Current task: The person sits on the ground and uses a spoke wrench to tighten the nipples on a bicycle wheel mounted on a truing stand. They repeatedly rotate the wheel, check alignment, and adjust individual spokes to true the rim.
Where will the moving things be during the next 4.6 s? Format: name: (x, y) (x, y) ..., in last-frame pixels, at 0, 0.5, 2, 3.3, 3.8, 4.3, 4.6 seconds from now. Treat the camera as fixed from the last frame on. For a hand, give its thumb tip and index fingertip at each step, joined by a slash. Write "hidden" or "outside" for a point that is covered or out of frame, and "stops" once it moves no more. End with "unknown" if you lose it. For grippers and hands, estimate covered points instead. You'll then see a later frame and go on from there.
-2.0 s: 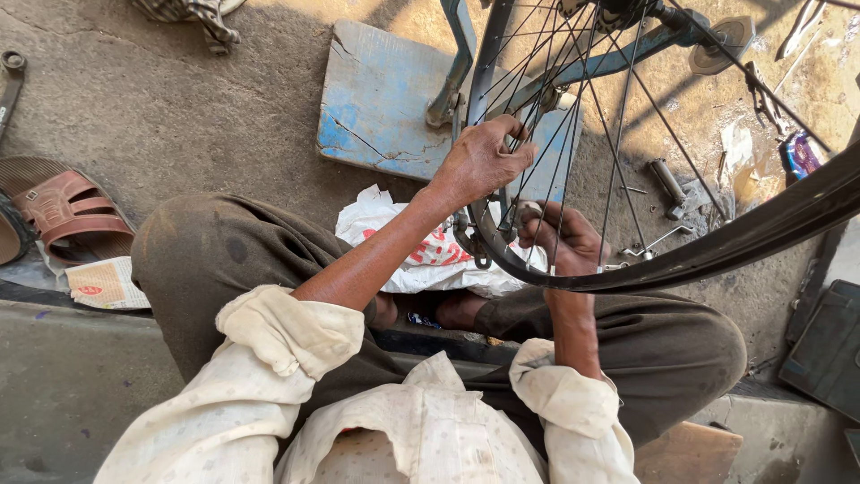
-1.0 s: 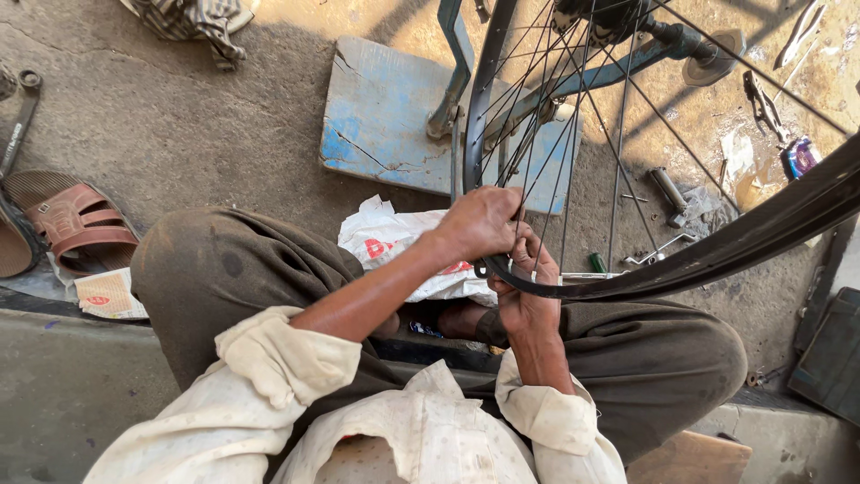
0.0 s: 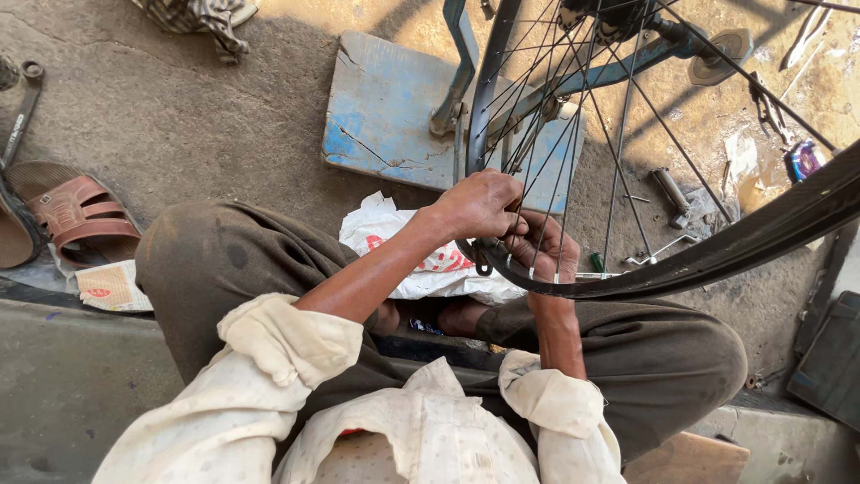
left hand: (511, 220)/(498, 212) (540, 150)/(516, 132) (564, 210)/(540, 192) (550, 205)/(529, 179) (558, 208)/(533, 197) (561, 204)/(525, 210) (558, 193)/(530, 221)
right hand: (510, 236)/(514, 215) (519, 235)/(524, 214) (518, 221)/(524, 211) (536, 226)/(534, 221) (535, 217)/(536, 211) (519, 226)/(522, 214) (524, 230)/(533, 220)

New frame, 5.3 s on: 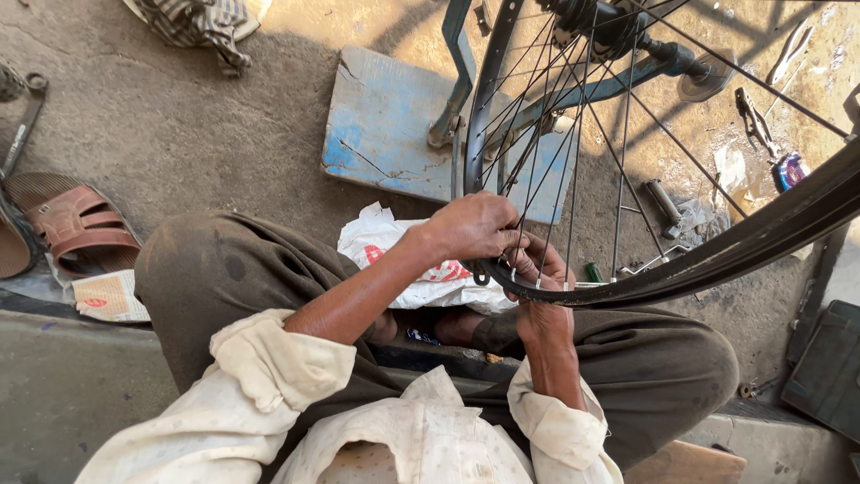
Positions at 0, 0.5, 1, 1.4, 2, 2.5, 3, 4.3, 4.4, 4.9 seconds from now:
black spoked bicycle wheel: (625, 142) (621, 139) (619, 153) (615, 178) (610, 187) (571, 189) (305, 126) (404, 179) (491, 200) (441, 189)
round metal spoke wrench: (511, 253) (510, 240) (509, 227) (551, 254) (544, 269) (549, 259) (556, 246) (572, 249) stops
left hand: (522, 241)/(502, 237) (520, 229)/(493, 224) (540, 172)/(509, 129) (542, 238)/(517, 180) (556, 249)/(532, 210) (498, 216)/(480, 192) (398, 198)/(402, 159) (441, 140)/(414, 115) (483, 212)/(459, 90) (402, 367)/(440, 321)
right hand: (517, 251)/(516, 234) (500, 236)/(502, 220) (529, 207)/(530, 191) (564, 257)/(569, 238) (555, 275)/(561, 258) (628, 250)/(638, 243) (559, 255)/(575, 241) (573, 260)/(585, 245) stops

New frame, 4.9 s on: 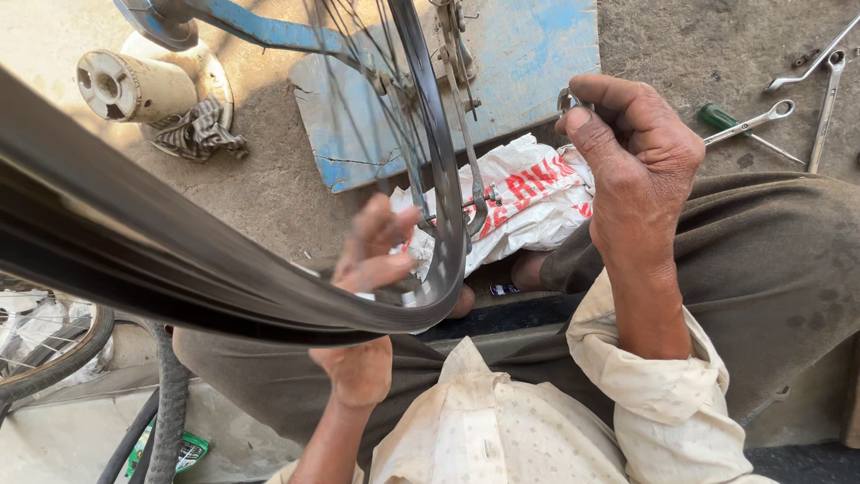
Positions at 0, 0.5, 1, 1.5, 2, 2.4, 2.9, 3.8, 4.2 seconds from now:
black spoked bicycle wheel: (302, 161) (306, 163) (313, 160) (319, 158) (321, 157) (325, 155) (328, 156) (341, 119) (494, 68)
left hand: (320, 329)/(404, 264) (357, 270)/(351, 220) (351, 252)/(376, 224) (348, 249)/(381, 224) (345, 247)/(382, 224) (355, 233)/(388, 210) (369, 139)/(425, 132) (445, 154)/(416, 108) (438, 101)/(425, 67)

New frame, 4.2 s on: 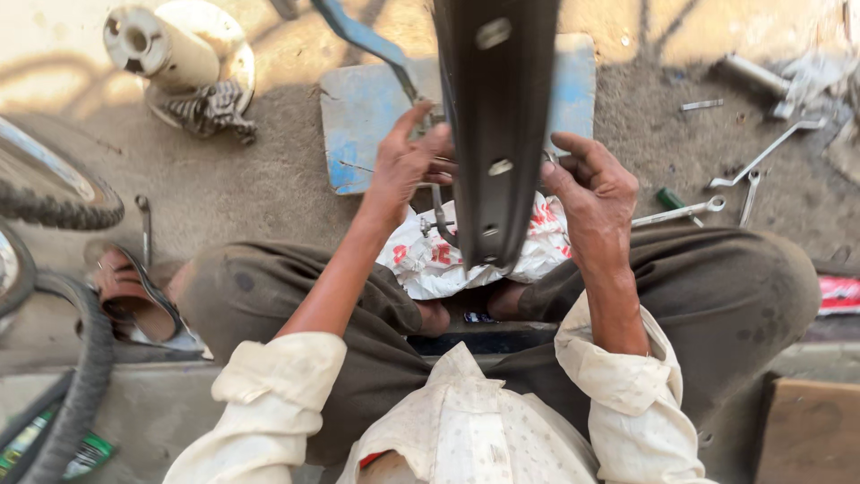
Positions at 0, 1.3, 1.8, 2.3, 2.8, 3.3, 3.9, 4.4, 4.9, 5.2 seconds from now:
black spoked bicycle wheel: (494, 121) (634, 90) (650, 86) (661, 91) (662, 93) (664, 93) (655, 101) (650, 108) stops
round metal spoke wrench: (550, 161) (530, 194) (550, 191) (548, 193) (523, 204) (514, 204) (507, 209) (516, 211) (508, 210) (503, 207)
left hand: (445, 136)/(436, 108) (534, 142)/(519, 111) (533, 129)/(507, 89) (533, 127)/(505, 85) (535, 129)/(508, 90) (534, 129)/(510, 89) (532, 132)/(512, 94) (531, 133)/(507, 92) (529, 134)/(502, 93) (527, 132)/(500, 93)
right hand: (545, 170)/(555, 140) (539, 194)/(544, 175) (561, 189)/(570, 169) (550, 195)/(560, 177) (524, 206)/(535, 192) (516, 206)/(521, 185) (506, 214)/(504, 196) (500, 215)/(534, 201) (487, 212)/(541, 206) (495, 203)/(531, 215)

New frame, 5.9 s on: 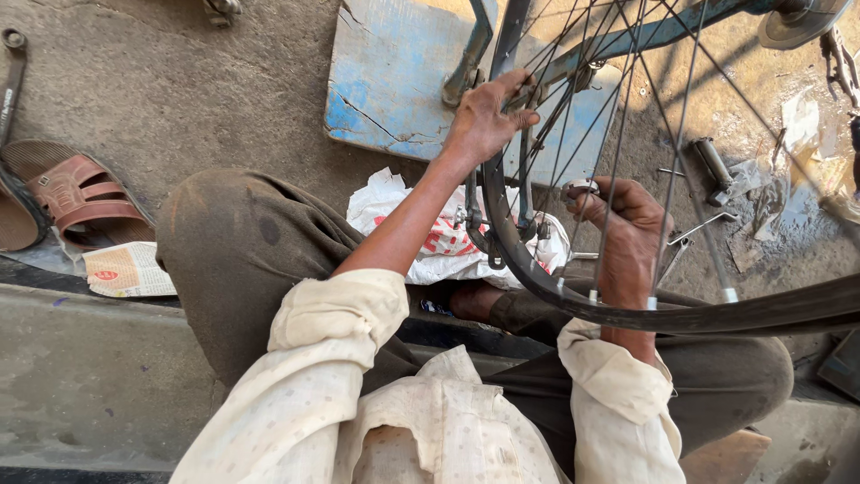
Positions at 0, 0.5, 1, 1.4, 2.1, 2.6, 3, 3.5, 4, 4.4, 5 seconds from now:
black spoked bicycle wheel: (650, 148) (658, 157) (653, 162) (656, 162) (655, 173) (660, 163) (649, 138) (655, 135) (660, 136) (660, 139) (636, 146)
round metal spoke wrench: (579, 190) (592, 228) (561, 238) (568, 229) (527, 227) (532, 222) (527, 212) (534, 203) (527, 217) (521, 214) (504, 215)
left hand: (543, 119)/(528, 69) (539, 84)/(536, 30) (544, 83)/(541, 30) (546, 80)/(540, 27) (535, 65)/(544, 14) (539, 70)/(537, 17) (555, 101)/(538, 95) (546, 154)/(534, 109) (547, 153)/(535, 106) (545, 154)/(533, 103) (521, 151)/(515, 96)
right hand: (583, 194)/(591, 179) (599, 238)/(607, 222) (560, 247)/(572, 224) (565, 236)/(581, 212) (539, 228)/(546, 212) (538, 223)/(556, 202) (538, 211)/(547, 199) (544, 211)/(566, 185) (537, 212)/(533, 201) (506, 207)/(541, 218) (493, 218)/(515, 224)

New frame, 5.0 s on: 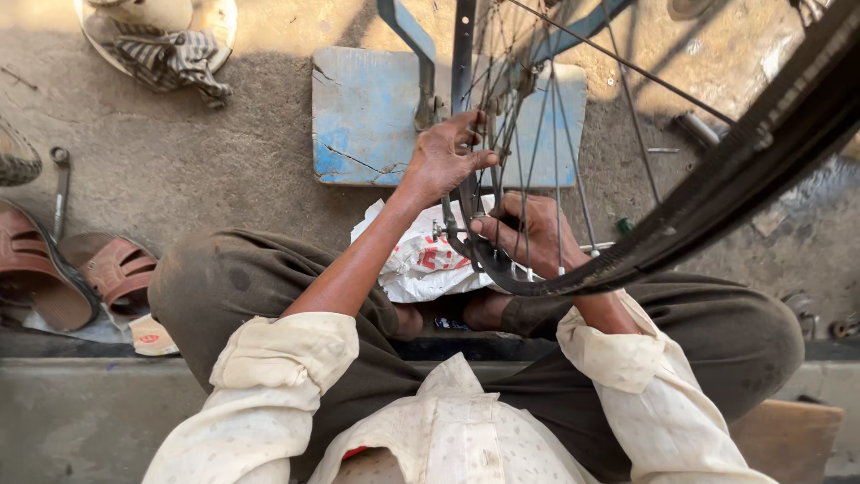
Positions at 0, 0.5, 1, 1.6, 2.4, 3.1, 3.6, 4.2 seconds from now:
black spoked bicycle wheel: (605, 134) (386, 122) (347, 141) (425, 152) (325, 163) (334, 138) (582, 146) (636, 154)
round metal spoke wrench: (486, 222) (596, 202) (773, 169) hidden hidden (740, 135) (750, 118) (685, 280)
left hand: (497, 161)/(482, 112) (425, 153)/(432, 130) (456, 188)/(445, 154) (494, 153)/(470, 165) (383, 169)/(372, 170) (392, 219)/(395, 217) (351, 182)/(383, 180) (403, 188)/(418, 178)
right hand: (475, 226)/(500, 229) (458, 213)/(452, 206) (749, 182)/(733, 186) (752, 186)/(735, 197) (750, 189)/(734, 205) (777, 149)/(748, 169) (767, 129)/(739, 130) (724, 294)/(697, 287)

